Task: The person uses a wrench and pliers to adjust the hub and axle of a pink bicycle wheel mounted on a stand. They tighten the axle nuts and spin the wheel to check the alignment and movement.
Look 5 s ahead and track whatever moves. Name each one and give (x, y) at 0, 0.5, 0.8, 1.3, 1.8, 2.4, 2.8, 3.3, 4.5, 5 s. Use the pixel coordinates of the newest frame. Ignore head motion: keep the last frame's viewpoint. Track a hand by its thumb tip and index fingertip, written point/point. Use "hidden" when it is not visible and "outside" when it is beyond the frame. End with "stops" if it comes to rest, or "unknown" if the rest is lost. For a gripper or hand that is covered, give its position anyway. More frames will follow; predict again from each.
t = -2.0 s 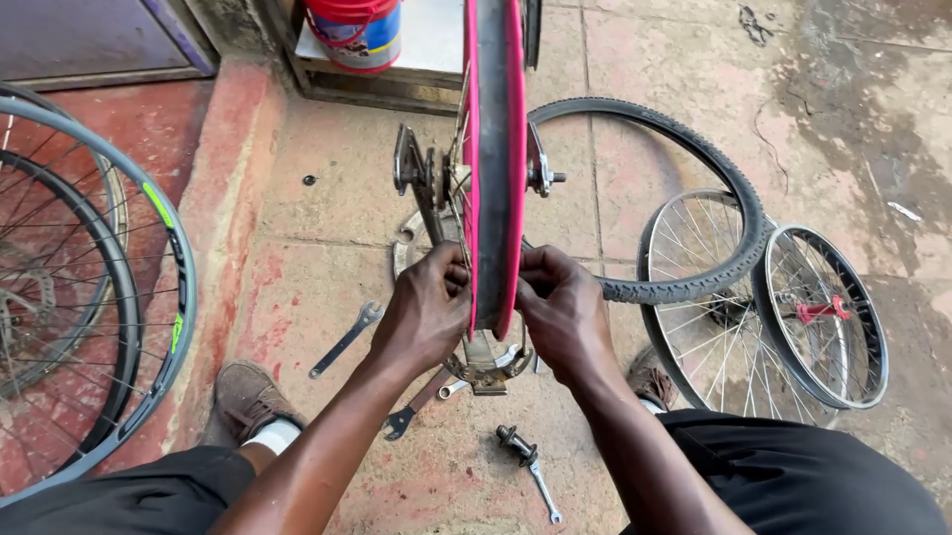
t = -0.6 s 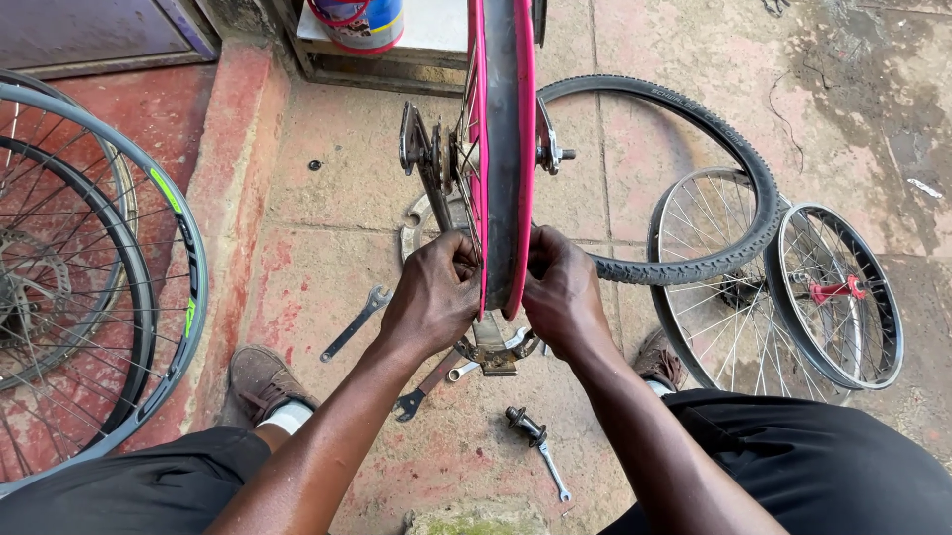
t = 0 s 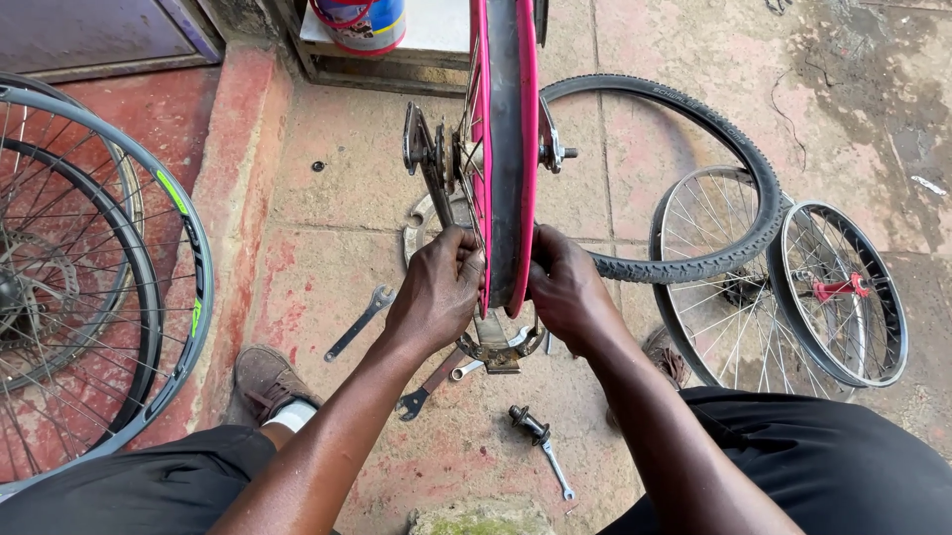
left hand: (476, 245)/(480, 252) (482, 250)/(486, 254) (476, 251)/(472, 250) (483, 258)/(478, 254) (454, 220)/(461, 227) (446, 221)/(469, 240) (490, 227)/(490, 231) (474, 242)/(479, 226) stops
right hand: (518, 256)/(503, 251) (489, 276)/(493, 274) (491, 273)/(497, 281) (488, 272)/(493, 274) (503, 261)/(510, 269) (506, 258)/(523, 248) (492, 271)/(512, 242) (510, 268)/(515, 267) (504, 258)/(496, 256) (502, 253)/(497, 255)

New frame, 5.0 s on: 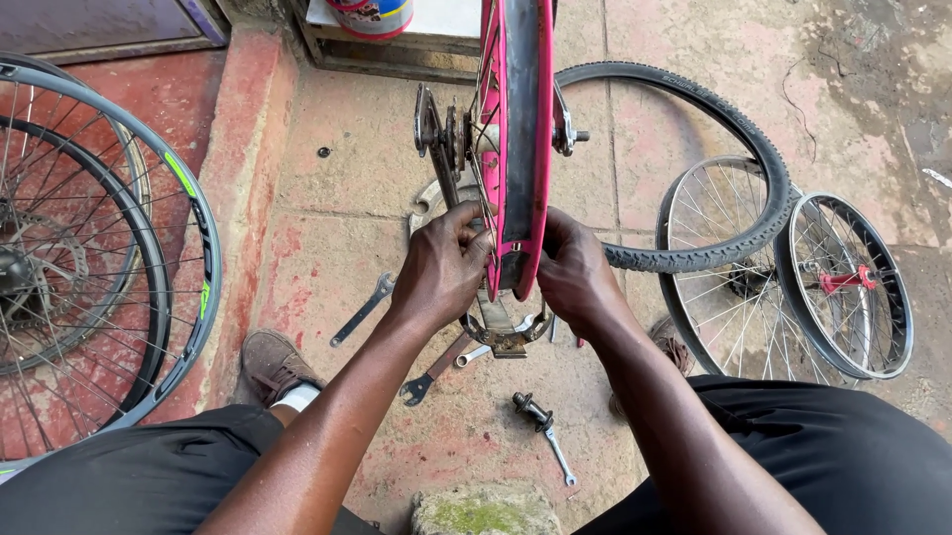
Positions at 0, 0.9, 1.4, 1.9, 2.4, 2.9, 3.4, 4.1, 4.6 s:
pink bicycle wheel: (515, 138) (517, 138) (522, 137) (521, 129) (521, 118) (520, 120) (520, 122) (503, 122) (504, 123)
left hand: (483, 234)/(492, 216) (476, 235)/(485, 224) (477, 240)/(482, 224) (479, 238)/(489, 222) (483, 238)/(488, 226) (484, 242)/(489, 230) (484, 236)/(487, 217) (437, 173)/(428, 124) (455, 153)/(459, 130)
right hand: (509, 240)/(505, 241) (494, 268)/(503, 265) (514, 262)/(507, 263) (494, 268)/(515, 262) (508, 257)/(528, 260) (515, 260)/(533, 263) (506, 257)/(520, 255) (594, 200)/(560, 219) (548, 242)/(547, 227)

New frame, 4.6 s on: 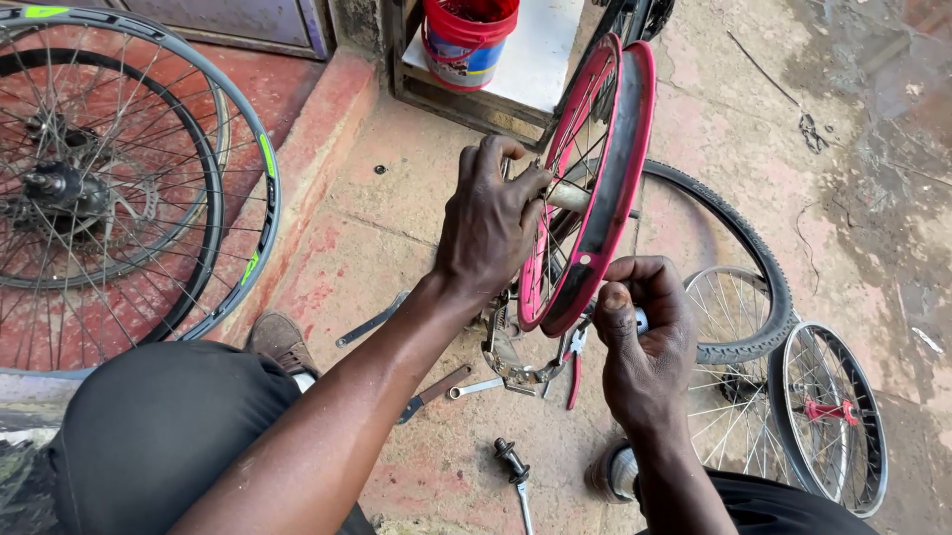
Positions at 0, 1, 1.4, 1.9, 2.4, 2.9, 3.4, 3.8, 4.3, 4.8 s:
pink bicycle wheel: (586, 187) (588, 202) (589, 210) (585, 199) stops
left hand: (533, 200)/(542, 184) (525, 196)/(545, 162) (542, 193)/(538, 198) (525, 206)/(516, 217) (512, 182)/(491, 179) (542, 206)/(531, 211) (529, 201)/(536, 193) (533, 199)/(537, 195) (508, 157)/(513, 170) (531, 190)/(535, 192)
right hand: (606, 288)/(603, 277) (604, 283)/(603, 285) (581, 292)/(580, 295) (606, 275)/(598, 271) (617, 284)/(590, 272) (587, 285)/(567, 287) (547, 300)/(554, 288) (547, 298)/(549, 285) (555, 299)/(556, 290) (551, 291)/(558, 297)

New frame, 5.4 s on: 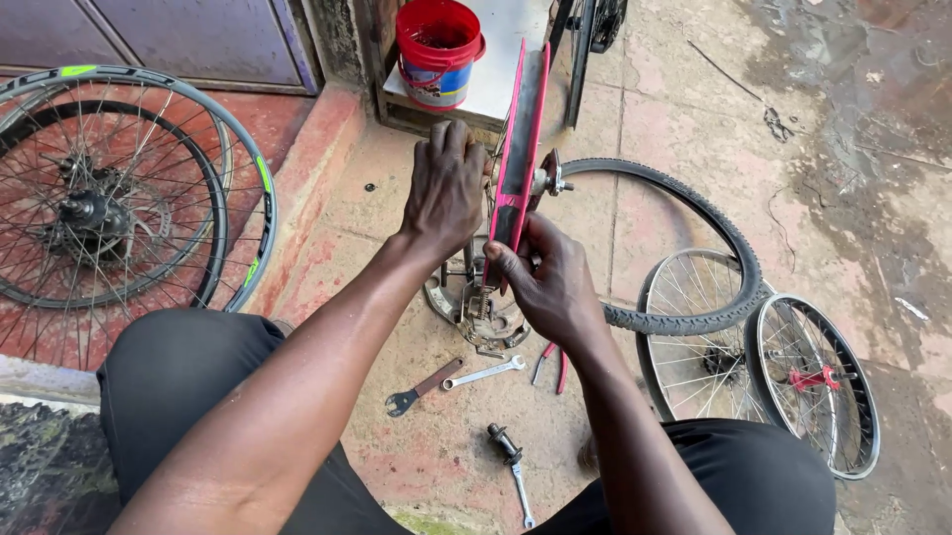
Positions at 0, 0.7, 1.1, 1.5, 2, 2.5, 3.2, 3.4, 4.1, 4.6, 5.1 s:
left hand: (471, 177)/(475, 182) (454, 139)/(467, 129) (462, 154)/(469, 142) (477, 187)/(483, 171) (480, 173)/(479, 171) (459, 134)/(450, 133) (478, 168)/(490, 173) (481, 165)/(490, 168) (481, 159)/(475, 166) (465, 124)/(462, 123) (481, 168)/(490, 143)
right hand: (486, 243)/(503, 254) (541, 214)/(521, 239) (493, 248)/(500, 262) (490, 265)/(497, 285) (491, 264)/(500, 288) (493, 273)/(502, 283) (557, 236)/(541, 236) (528, 237)/(517, 230) (486, 249)/(492, 259) (489, 253)/(496, 263) (490, 256)/(497, 266)

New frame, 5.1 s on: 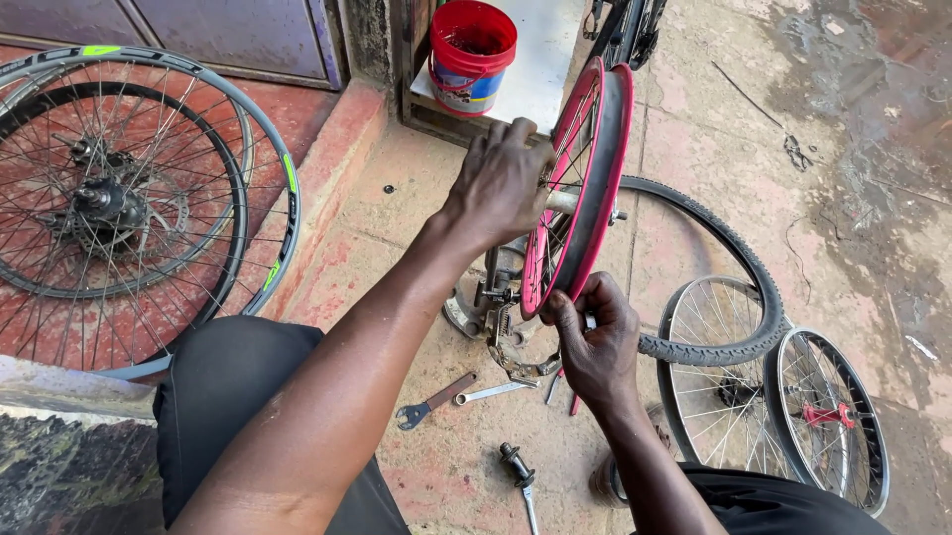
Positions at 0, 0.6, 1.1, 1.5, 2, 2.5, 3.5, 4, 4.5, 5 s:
dark-handled flat open-end wrench: hidden hidden hidden hidden (394, 321) (394, 321) (394, 321) (394, 321) (394, 321) (376, 328)
small silver spoke key: (589, 321) (598, 317) (605, 313) (611, 309) (610, 301) (612, 300) (624, 295) (628, 292) (631, 286) (625, 277)
left hand: (537, 192)/(549, 166) (524, 186)/(542, 190) (536, 147)/(533, 150) (491, 115)/(486, 141) (411, 36)/(440, 66) (424, 266)/(445, 215) (542, 192)/(533, 196) (470, 154)/(466, 167) (424, 178)/(420, 162) (407, 320)/(401, 310)
right hand: (552, 290)/(558, 301) (531, 328)/(566, 336) (588, 287)/(597, 252) (569, 283)/(591, 300) (572, 270)/(587, 289) (574, 268)/(583, 279) (587, 258)/(588, 261) (592, 255)/(594, 255) (594, 243)/(597, 246) (609, 232)/(598, 232)

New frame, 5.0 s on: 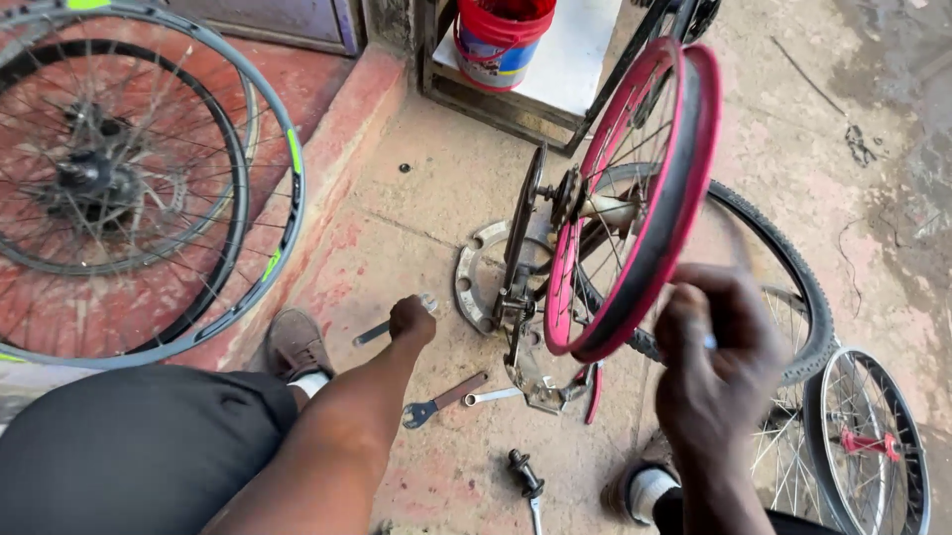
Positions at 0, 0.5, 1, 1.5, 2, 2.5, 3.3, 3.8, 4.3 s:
pink bicycle wheel: (631, 202) (637, 209) (637, 209) (637, 209) (632, 221) (631, 226) (630, 227) (636, 227) (636, 233)
dark-handled flat open-end wrench: (390, 324) (390, 328) (506, 310) (553, 327) (566, 294) (562, 283) (575, 296) stops
left hand: (422, 316)/(416, 305) (428, 313)/(424, 304) (492, 227)/(490, 215) (558, 199)/(580, 181) (590, 199)/(607, 202) (583, 201)/(610, 202) (574, 191)/(600, 212) (568, 212)/(591, 234) (582, 213)/(587, 239)
right hand: (691, 280)/(673, 277) (450, 441)/(442, 458) (501, 363)/(482, 359) (539, 364)/(529, 343) (539, 335)/(536, 316) (525, 320)/(524, 296) (542, 345)/(530, 327) (552, 333)/(539, 309) (546, 327)/(538, 305)

